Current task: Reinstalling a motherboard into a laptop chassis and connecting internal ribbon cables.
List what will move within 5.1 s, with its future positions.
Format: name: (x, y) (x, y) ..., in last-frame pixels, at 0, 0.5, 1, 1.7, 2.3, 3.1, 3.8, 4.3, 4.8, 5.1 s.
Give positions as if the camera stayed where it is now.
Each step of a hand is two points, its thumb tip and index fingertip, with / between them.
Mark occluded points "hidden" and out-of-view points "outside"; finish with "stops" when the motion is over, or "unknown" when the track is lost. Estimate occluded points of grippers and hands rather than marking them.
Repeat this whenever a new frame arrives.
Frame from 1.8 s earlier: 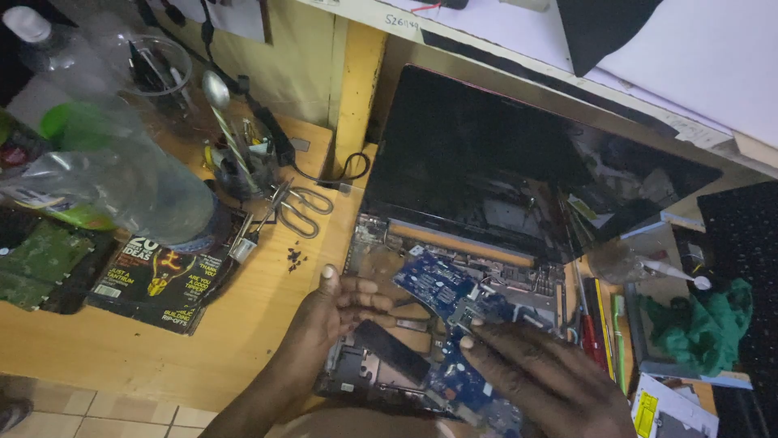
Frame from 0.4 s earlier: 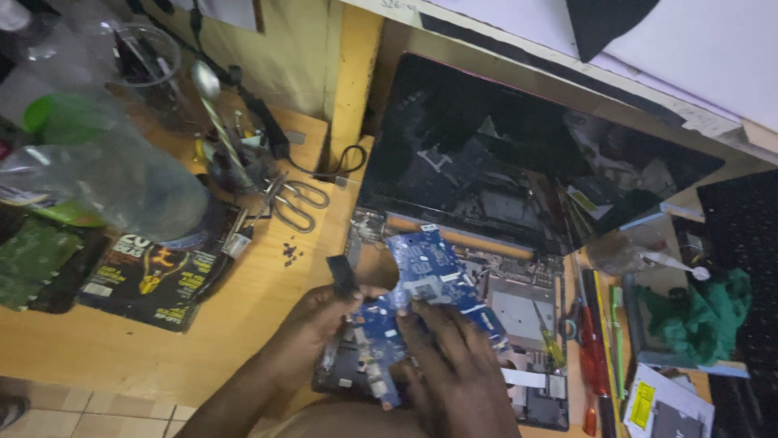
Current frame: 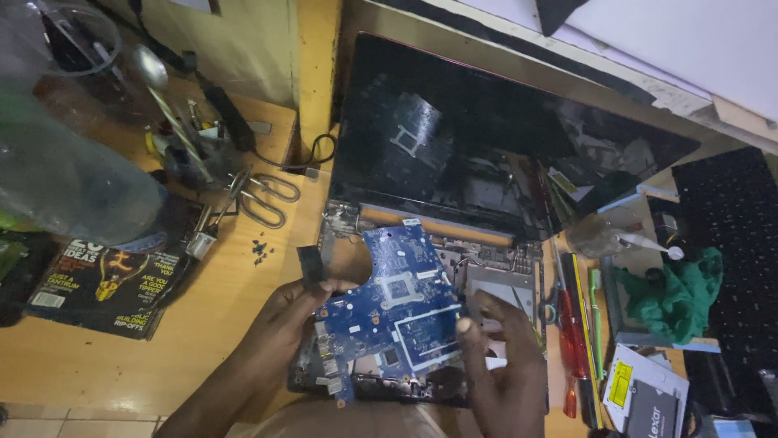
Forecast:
blue laptop motherboard: (391, 307) (392, 305) (396, 311) (392, 312) (385, 316) (403, 316) (398, 318) stops
long white ribbon cable with blue tab: (495, 363) (495, 363) (495, 363) (495, 363) (495, 363) (495, 363) (473, 362) (461, 362) (465, 381) (468, 367)
left hand: (331, 281)/(361, 292) (322, 270)/(353, 279) (328, 278)/(329, 271) (328, 277)/(322, 274) (315, 277)/(317, 276) (398, 400)/(398, 288) (394, 403)/(384, 290) (385, 400)/(382, 295) stops
right hand: (468, 324)/(476, 295) (448, 330)/(438, 314) (447, 338)/(438, 320) (439, 342)/(434, 322) (430, 346)/(426, 330) (430, 342)/(419, 330) (483, 341)/(464, 333) (446, 384)/(448, 342) (439, 394)/(455, 339) (449, 398)/(458, 363)

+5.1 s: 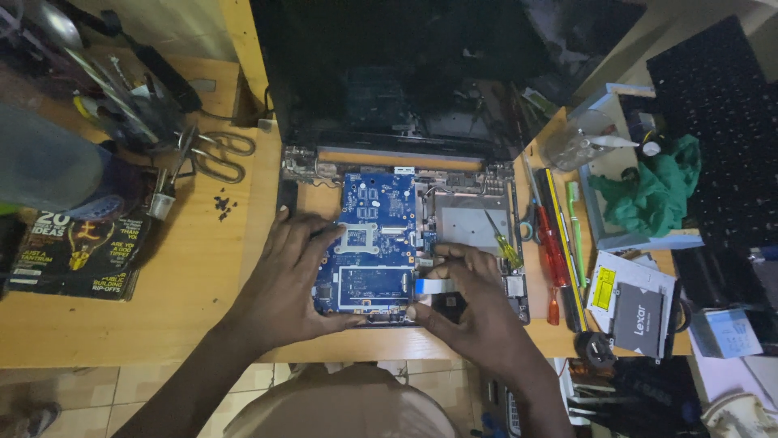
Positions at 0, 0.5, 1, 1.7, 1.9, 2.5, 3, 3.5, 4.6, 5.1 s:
blue laptop motherboard: (363, 252) (363, 252) (360, 251) (363, 250) (361, 250) (381, 234) (385, 236) (361, 247) (366, 277) (375, 286)
short ribbon cable with blue tab: (424, 260) (422, 243) (421, 241) (421, 239) (419, 239) (415, 239) stops
left hand: (357, 328)/(340, 228) (360, 326)/(340, 226) (363, 327)/(342, 227) (368, 323)/(340, 226) (369, 321)/(341, 227) (391, 269)/(387, 219) (386, 265)/(380, 216) (362, 282)/(342, 219) (402, 246)/(416, 242) (399, 249)/(411, 222)
right hand: (414, 310)/(423, 279) (418, 251)/(409, 237) (417, 250)/(413, 244) (428, 249)/(424, 236) (425, 247)/(424, 241) (420, 244)/(415, 229) (418, 241)/(413, 233) (421, 246)/(417, 234) (424, 255)/(422, 238) (417, 247)/(415, 228)

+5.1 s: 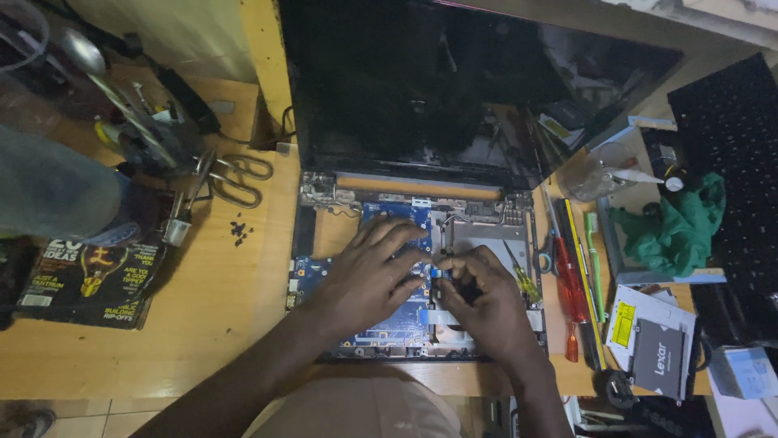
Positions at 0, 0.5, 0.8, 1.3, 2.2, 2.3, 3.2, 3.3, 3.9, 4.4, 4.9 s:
left hand: (420, 284)/(433, 256) (419, 283)/(430, 269) (418, 283)/(431, 277) (420, 284)/(431, 277) (425, 282)/(424, 256) (425, 283)/(425, 257) (424, 283)/(423, 258) (424, 284)/(424, 258) (425, 283)/(424, 257) (424, 282)/(421, 263) (420, 281)/(429, 272)
right hand: (439, 284)/(437, 264) (435, 284)/(436, 269) (437, 288)/(438, 267) (434, 284)/(444, 278) (436, 284)/(445, 276) (436, 285)/(443, 273) (436, 283)/(444, 276) (437, 284)/(442, 275) stops

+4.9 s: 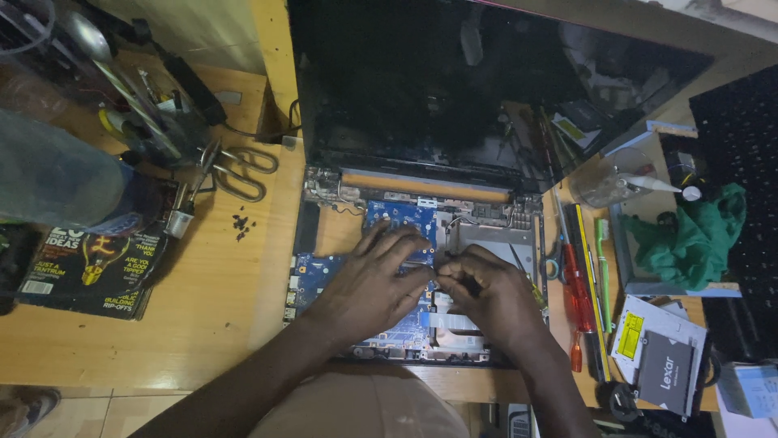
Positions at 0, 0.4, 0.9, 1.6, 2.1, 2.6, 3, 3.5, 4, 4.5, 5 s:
blue laptop motherboard: (406, 328) (408, 331) (356, 265) stops
long white ribbon cable with blue tab: (451, 321) (451, 321) (430, 321) (436, 331) (445, 321) (447, 322) (448, 322) (447, 323) (448, 321) (442, 320) (438, 323)
left hand: (422, 285)/(432, 276) (417, 313)/(447, 278) (415, 341)/(423, 309) (419, 338)/(427, 320) (424, 340)/(429, 305) (424, 339)/(428, 302) (427, 340)/(429, 300) stops
right hand: (436, 287)/(441, 283) (444, 288)/(438, 283) (432, 338)/(436, 311) (436, 337)/(446, 327) (444, 328)/(440, 318) (436, 336)/(434, 310) (432, 333)/(430, 309) stops

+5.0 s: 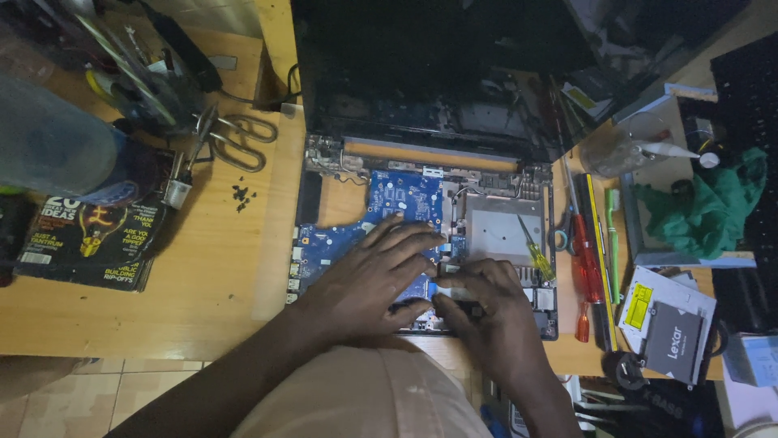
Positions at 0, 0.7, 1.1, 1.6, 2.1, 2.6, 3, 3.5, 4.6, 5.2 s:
long white ribbon cable with blue tab: (446, 292) (453, 292) (449, 290) (443, 289) (445, 290) (446, 289) (446, 289) (458, 292) (482, 297) (482, 297)
left hand: (431, 311)/(435, 266) (432, 311)/(436, 264) (436, 308)/(437, 267) (432, 311)/(441, 281) (432, 310)/(438, 281) (432, 310)/(434, 288) (430, 316)/(432, 296) (424, 304)/(439, 277) (482, 303)/(472, 271) (446, 311)/(450, 292)
right hand: (438, 302)/(440, 284) (439, 301)/(438, 281) (440, 299)/(438, 283) (442, 296)/(438, 288) (454, 299)/(444, 285) (452, 301)/(442, 287) (455, 300)/(444, 292) (462, 303)/(463, 277) (520, 303)/(525, 287) (555, 264)/(550, 259)

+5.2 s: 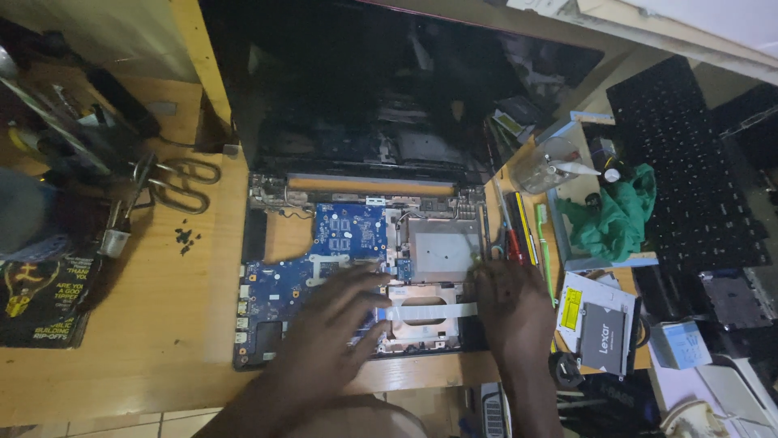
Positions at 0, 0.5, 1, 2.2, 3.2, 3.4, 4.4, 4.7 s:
left hand: (386, 329)/(390, 311) (297, 301)/(292, 270) (291, 298)/(261, 246) (289, 296)/(249, 238) (355, 333)/(367, 319) (387, 333)/(395, 313) (393, 335)/(396, 305) (368, 334)/(374, 312)
right hand: (486, 274)/(483, 270) (492, 279)/(489, 289) (464, 273)/(472, 289) stops

